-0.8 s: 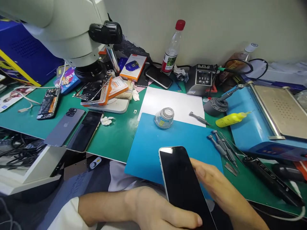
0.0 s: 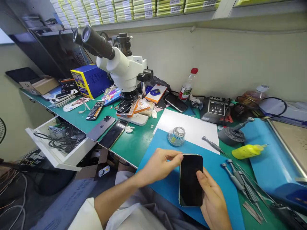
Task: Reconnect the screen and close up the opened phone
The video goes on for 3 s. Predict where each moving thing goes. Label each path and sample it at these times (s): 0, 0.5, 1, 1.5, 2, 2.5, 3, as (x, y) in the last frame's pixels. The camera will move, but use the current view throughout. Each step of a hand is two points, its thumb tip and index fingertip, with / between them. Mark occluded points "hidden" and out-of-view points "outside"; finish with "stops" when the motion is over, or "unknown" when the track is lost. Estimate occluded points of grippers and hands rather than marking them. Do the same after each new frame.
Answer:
silver-edged smartphone: (191, 180) (202, 181) (223, 202) outside outside outside outside
small SIM card tray: (152, 127) hidden hidden hidden outside hidden hidden
left hand: (185, 154)/(186, 166) (156, 127)/(154, 125) (175, 161)/(167, 157) outside outside outside outside
right hand: (196, 170)/(189, 159) (212, 172)/(205, 163) (221, 183)/(209, 172) outside/(226, 215) outside outside outside

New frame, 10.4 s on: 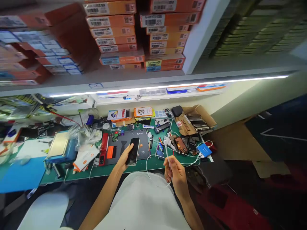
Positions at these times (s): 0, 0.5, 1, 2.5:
silver-edged smartphone: (133, 151) (128, 142) (120, 140) (132, 140)
white charging cable: (154, 183) (133, 168) (119, 167) (144, 171)
left hand: (134, 143)/(137, 142) (117, 141)/(129, 133) (108, 138)/(121, 131) (110, 162)/(114, 161)
right hand: (170, 156)/(164, 165) (141, 158)/(140, 160) (121, 153)/(124, 155) (134, 144)/(134, 146)

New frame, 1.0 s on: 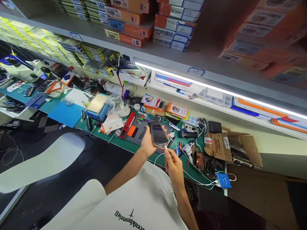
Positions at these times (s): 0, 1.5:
white charging cable: (156, 160) (159, 167)
left hand: (149, 125)/(162, 125) (134, 143)/(137, 144)
right hand: (165, 149)/(160, 149) (158, 139)/(156, 140)

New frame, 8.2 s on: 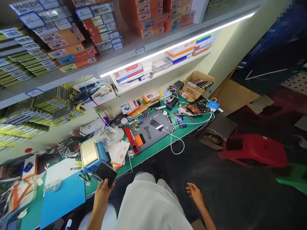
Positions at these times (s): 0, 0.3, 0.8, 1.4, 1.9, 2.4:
black smartphone: (106, 174) (136, 151) (147, 142) (156, 135) stops
white charging cable: (177, 153) (177, 153) (177, 153) (171, 146) (171, 141) (171, 141)
left hand: (107, 175)/(109, 175) (135, 154)/(136, 154) unknown
right hand: (186, 182)/(186, 184) (176, 155)/(178, 157) (162, 131)/(164, 130) (165, 128)/(166, 126) stops

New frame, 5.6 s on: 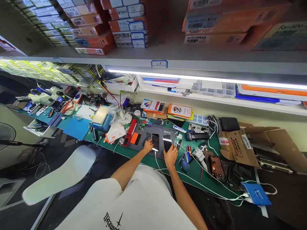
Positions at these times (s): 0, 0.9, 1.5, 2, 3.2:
silver-edged smartphone: (167, 143) (161, 148) (102, 166) (78, 169) (100, 146)
left hand: (156, 141)/(154, 139) (139, 160)/(141, 159) (100, 169)/(107, 162) (78, 168)/(85, 163) (96, 151)/(106, 140)
right hand: (165, 148)/(170, 145) (159, 153)/(162, 151) (99, 177)/(108, 166) (124, 168)/(129, 166) (141, 158)/(146, 158)

